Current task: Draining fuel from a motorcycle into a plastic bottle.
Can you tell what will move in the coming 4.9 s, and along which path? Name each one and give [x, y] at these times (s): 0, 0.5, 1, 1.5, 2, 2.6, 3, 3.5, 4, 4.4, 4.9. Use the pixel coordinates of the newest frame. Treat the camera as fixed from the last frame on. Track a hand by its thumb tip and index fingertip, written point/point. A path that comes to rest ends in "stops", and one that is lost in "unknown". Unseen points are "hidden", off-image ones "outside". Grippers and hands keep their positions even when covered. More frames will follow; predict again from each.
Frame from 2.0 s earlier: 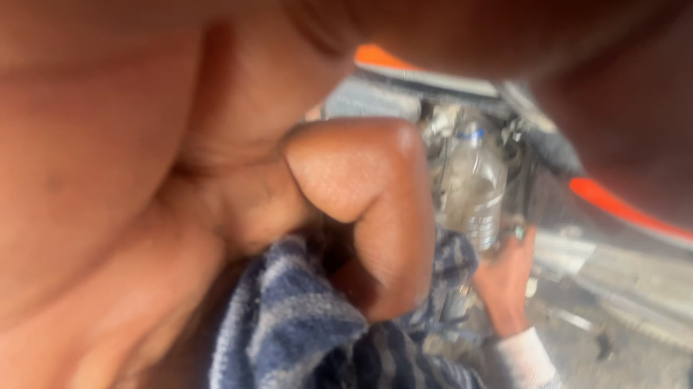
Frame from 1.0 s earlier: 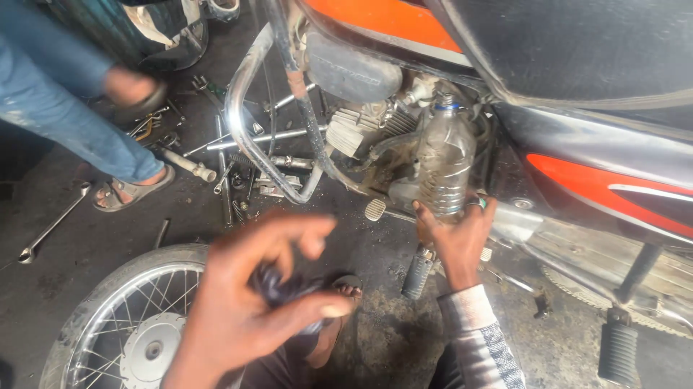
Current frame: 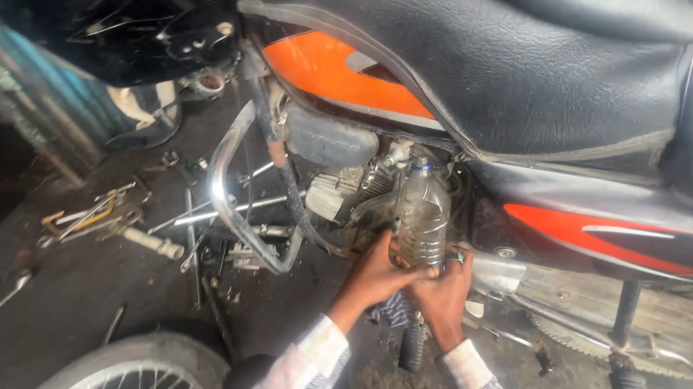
left hand: [434, 281]/[399, 239] [431, 273]/[430, 245] [433, 267]/[426, 234] [428, 267]/[425, 238] [429, 268]/[426, 241] [431, 266]/[423, 244] stops
right hand: [414, 270]/[439, 256] [410, 284]/[434, 267] [411, 271]/[436, 250] stops

